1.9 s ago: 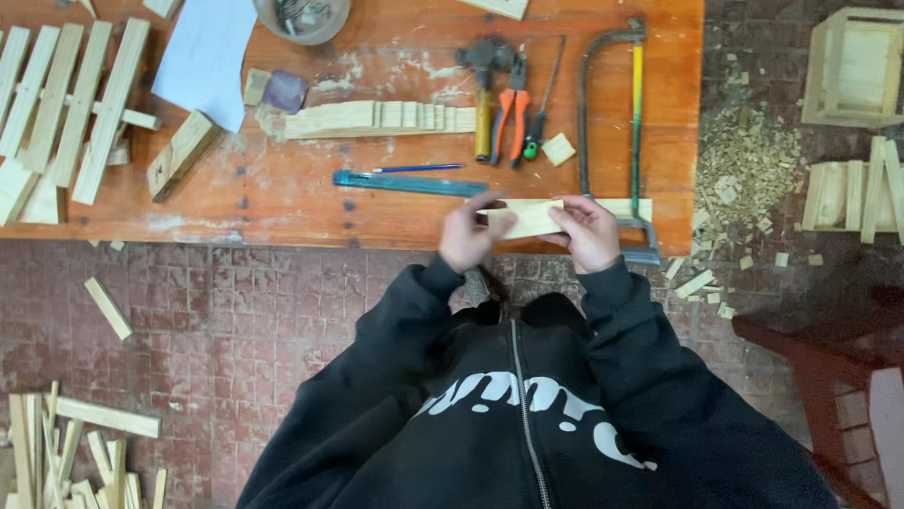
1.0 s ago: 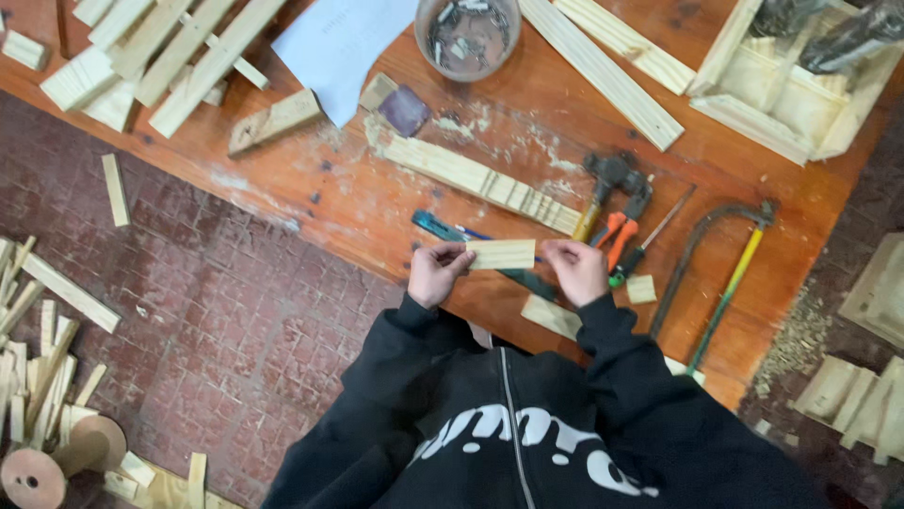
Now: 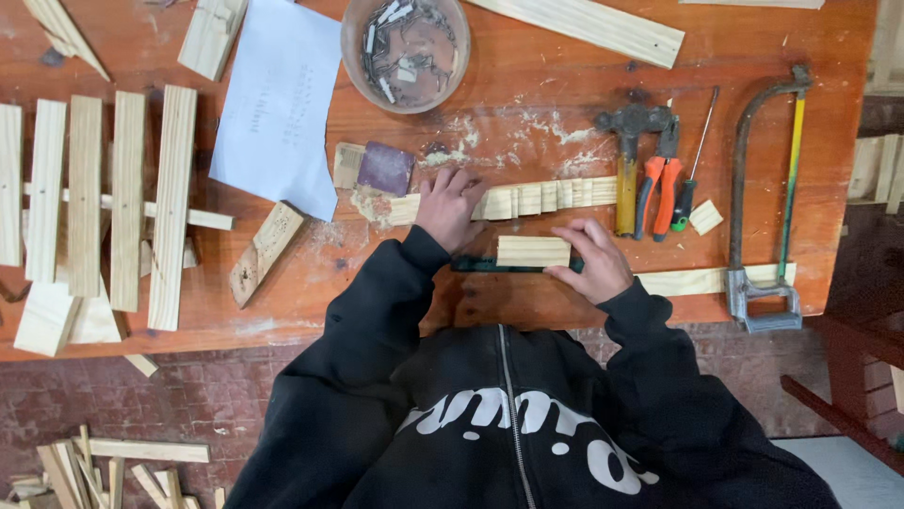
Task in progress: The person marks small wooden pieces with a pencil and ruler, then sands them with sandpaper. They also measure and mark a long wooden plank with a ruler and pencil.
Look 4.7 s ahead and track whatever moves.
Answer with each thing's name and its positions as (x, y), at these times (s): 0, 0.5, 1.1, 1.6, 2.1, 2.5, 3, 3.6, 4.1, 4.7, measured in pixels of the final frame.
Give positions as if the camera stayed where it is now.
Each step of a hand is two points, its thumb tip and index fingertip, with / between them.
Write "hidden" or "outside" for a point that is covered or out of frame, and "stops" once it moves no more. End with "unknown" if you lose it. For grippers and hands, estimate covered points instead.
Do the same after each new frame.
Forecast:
short wooden slat: (534, 252) (510, 216) (512, 198) hidden hidden hidden hidden hidden hidden hidden
small square wood piece: (705, 216) (705, 216) (705, 216) (705, 216) (705, 216) (705, 216) (705, 216) (705, 216) (706, 226) (691, 255)
small square wood piece: hidden (456, 180) (478, 193) (495, 199) (497, 198) (495, 198) (498, 197) (604, 224) (680, 222) (702, 202)
small bunch of short wood pieces: (494, 202) (465, 176) (485, 189) (506, 195) (507, 194) (506, 196) (511, 195) hidden hidden hidden
left hand: (485, 227)/(484, 189) (453, 204)/(445, 168) (472, 214)/(470, 173) (488, 217)/(487, 179) (498, 219)/(492, 180) (493, 220)/(490, 180) (494, 218)/(490, 184) (607, 243)/(618, 208) (688, 244)/(699, 210) (698, 229)/(715, 200)
right hand: (551, 270)/(554, 230) (528, 233)/(533, 200) (516, 219)/(520, 179) (517, 213)/(519, 178) (516, 217)/(520, 176) (515, 217)/(516, 179) (513, 214)/(515, 179) (665, 236)/(681, 222) (700, 239)/(710, 219) (689, 257)/(699, 235)

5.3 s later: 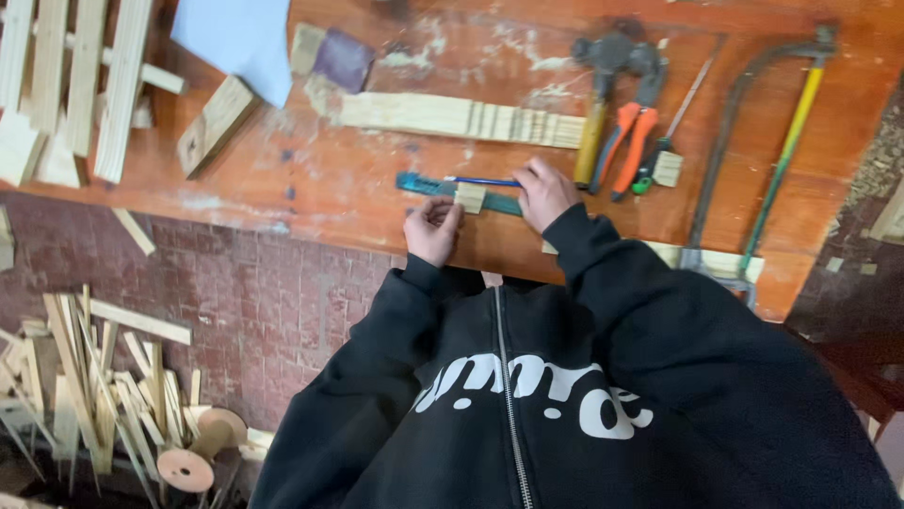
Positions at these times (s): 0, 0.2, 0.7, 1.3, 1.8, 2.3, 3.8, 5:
short wooden slat: hidden hidden hidden hidden hidden (414, 110) (362, 182) (357, 182)
small square wood piece: (469, 198) (446, 188) (443, 191) stops
small bunch of short wood pieces: hidden hidden (436, 110) (456, 68) (432, 92) (461, 91) (439, 108) (439, 108)
blue pencil: (484, 181) (495, 172) (509, 167) (526, 106) (495, 128) (521, 129) (472, 189) (423, 199)
left hand: (461, 208)/(457, 203) (434, 201)/(430, 196) (429, 192)/(419, 191) (385, 150)/(384, 152) (396, 118)/(383, 97) (405, 133)/(394, 85) (355, 203)/(336, 175) (351, 196)/(337, 174)
right hand: (518, 189)/(513, 178) (520, 197)/(516, 181) (454, 147)/(467, 134) (464, 99)/(477, 69) (441, 111)/(451, 87) (465, 111)/(477, 82) (406, 150)/(392, 142) (357, 186)/(354, 186)

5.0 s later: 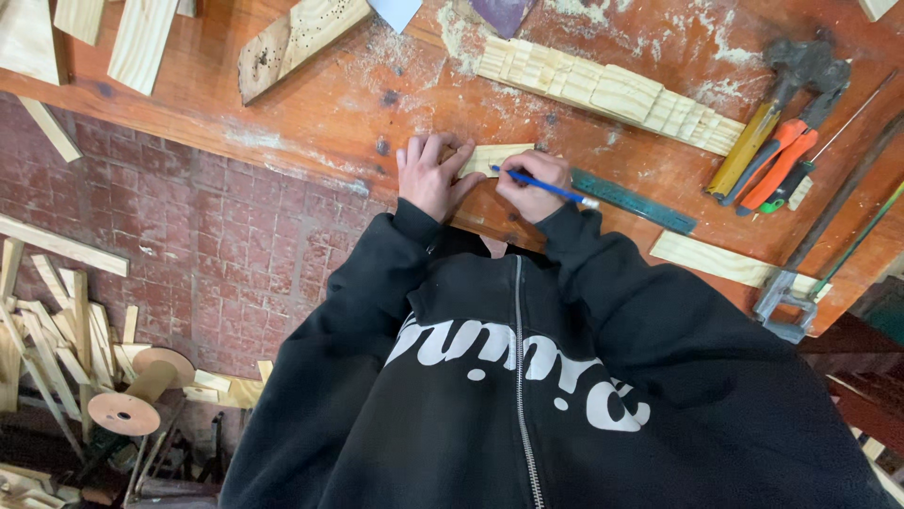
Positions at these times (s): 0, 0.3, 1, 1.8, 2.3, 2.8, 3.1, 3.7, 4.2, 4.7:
short wooden slat: (494, 158) (493, 158) (500, 158) (637, 87) hidden hidden hidden hidden hidden hidden
small bunch of short wood pieces: (626, 93) (626, 93) (626, 93) (684, 83) (638, 93) stops
blue pencil: (545, 185) (553, 176) (624, 170) (738, 126) (679, 124) (762, 204) (686, 210) (650, 197) (641, 198) (641, 199)
left hand: (479, 173)/(472, 145) (479, 174)/(473, 145) (486, 179)/(476, 144) (622, 110)/(639, 58) (605, 123)/(628, 48) (589, 173)/(578, 155) (580, 197)/(581, 162) (576, 186)/(587, 152) stops
right hand: (501, 166)/(503, 168) (508, 163)/(510, 163) (596, 138)/(609, 117) (692, 102)/(736, 63) (645, 113)/(669, 74) (733, 153)/(688, 141) (675, 170)/(632, 162) (598, 178)/(606, 176) stops

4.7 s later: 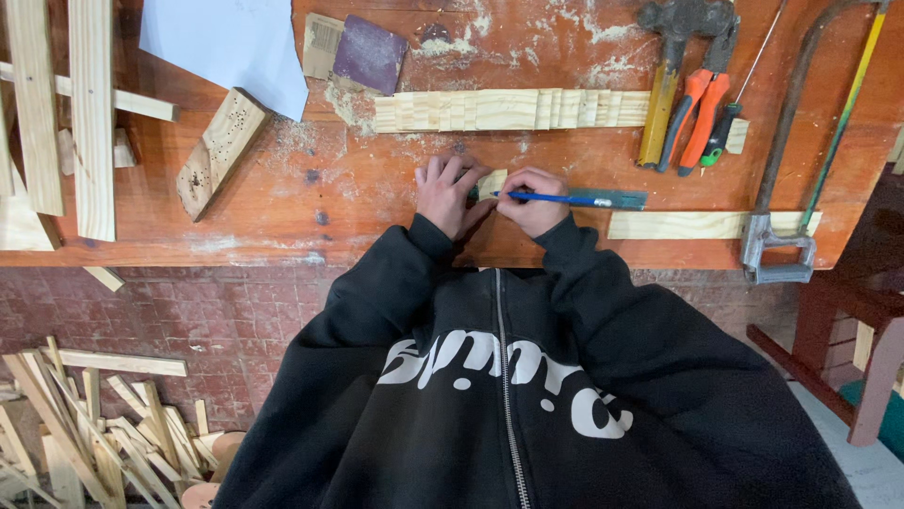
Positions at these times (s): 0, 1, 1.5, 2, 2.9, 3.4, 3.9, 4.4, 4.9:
small square wood piece: (492, 185) (491, 184) (495, 189) (512, 113) (509, 107) (510, 106) (515, 110) hidden hidden
blue pencil: (552, 198) (560, 202) (605, 206) (569, 145) (565, 129) (566, 132) (702, 177) (636, 197) (819, 192)
left hand: (491, 203)/(488, 174) (490, 203)/(487, 174) (494, 205)/(490, 175) (511, 136)/(507, 98) (499, 136)/(497, 87) (498, 134)/(497, 86) (491, 158)/(490, 135) (577, 228)/(587, 182) (693, 189)/(692, 183)
right hand: (502, 189)/(505, 189) (507, 185)/(511, 186) (542, 171)/(543, 174) (522, 142)/(533, 87) (519, 132)/(527, 87) (520, 133)/(529, 85) (627, 129)/(596, 119) (572, 210)/(578, 210) (697, 226)/(702, 217)

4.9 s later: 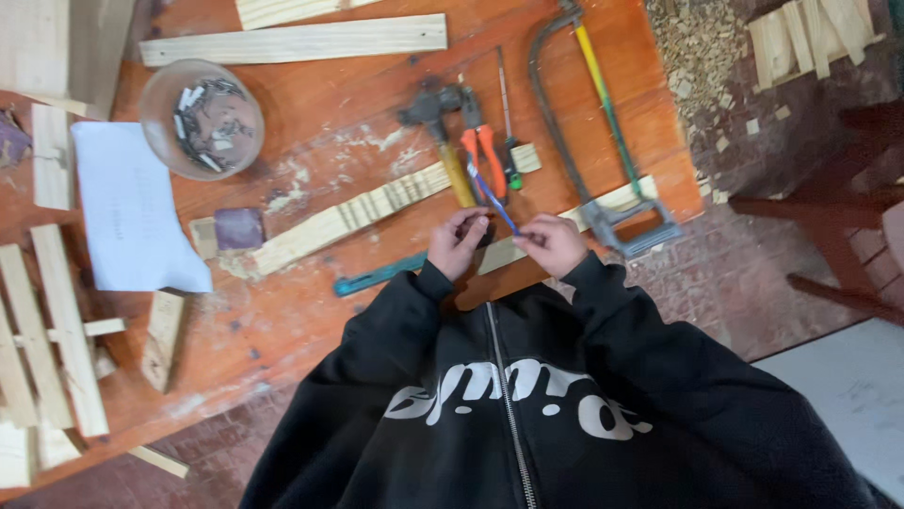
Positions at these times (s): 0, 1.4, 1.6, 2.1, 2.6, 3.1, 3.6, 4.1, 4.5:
small square wood piece: (525, 158) (402, 42) (380, 28) (380, 28) (380, 28) hidden hidden hidden hidden
blue pencil: (494, 201) hidden hidden (556, 144) stops
long wooden plank: (572, 221) (572, 221) (572, 221) (568, 227) (574, 225) (580, 226) (553, 242) (508, 277) (403, 278)
hacksaw: (593, 127) (593, 127) (593, 127) (592, 130) (588, 132) (600, 101) stops
left hand: (482, 219)/(485, 213) (471, 210)/(462, 203) (482, 221)/(475, 213) (542, 258)/(531, 233) (545, 253)/(536, 231) (546, 251)/(545, 230) (523, 271)/(523, 251) (477, 303)/(476, 286) (377, 299)/(369, 282)
right hand: (516, 241)/(518, 233) (456, 89)/(465, 82) (497, 141)/(501, 136) (609, 252)/(619, 232) (615, 257)/(622, 241) (636, 223)/(649, 207) (643, 218)/(650, 201) (570, 263)/(563, 231) (461, 260)/(448, 245)

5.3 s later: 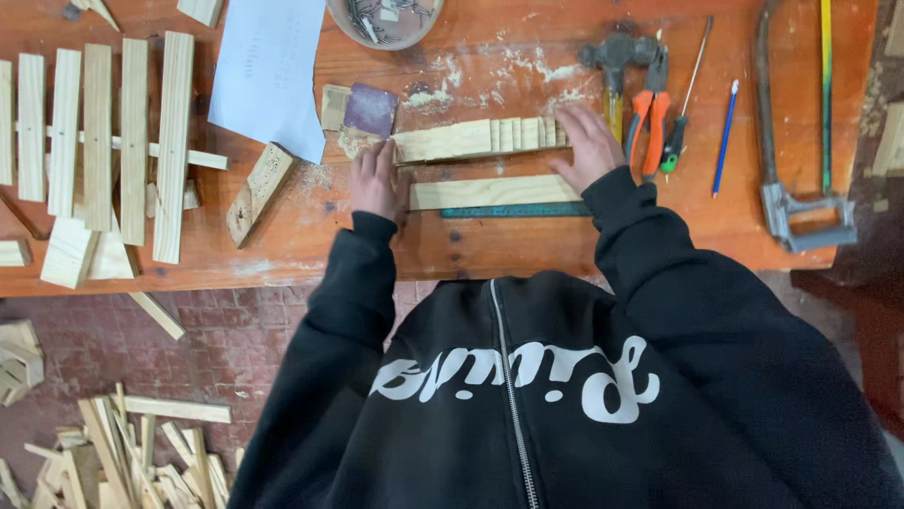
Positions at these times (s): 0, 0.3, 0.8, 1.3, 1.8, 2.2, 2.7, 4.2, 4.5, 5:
stepped stack of wooden slats: (479, 139) (477, 141) (479, 144) (479, 146) (480, 145) (490, 145) (481, 145) (483, 200) stops
left hand: (410, 171)/(395, 143) (396, 174)/(392, 132) (399, 172)/(396, 132) (396, 169)/(394, 136) (398, 173)/(393, 136) (400, 172)/(399, 131) (395, 174)/(395, 130) (405, 222)/(405, 189) (399, 222)/(401, 180) (397, 222)/(400, 187)
right hand: (548, 163)/(553, 115) (554, 153)/(541, 111) (559, 154)/(549, 109) (557, 156)/(548, 114) (553, 150)/(548, 114) (573, 151)/(568, 109) (561, 154)/(553, 114) (562, 205)/(555, 176) (565, 207)/(557, 175) (573, 206)/(567, 167)

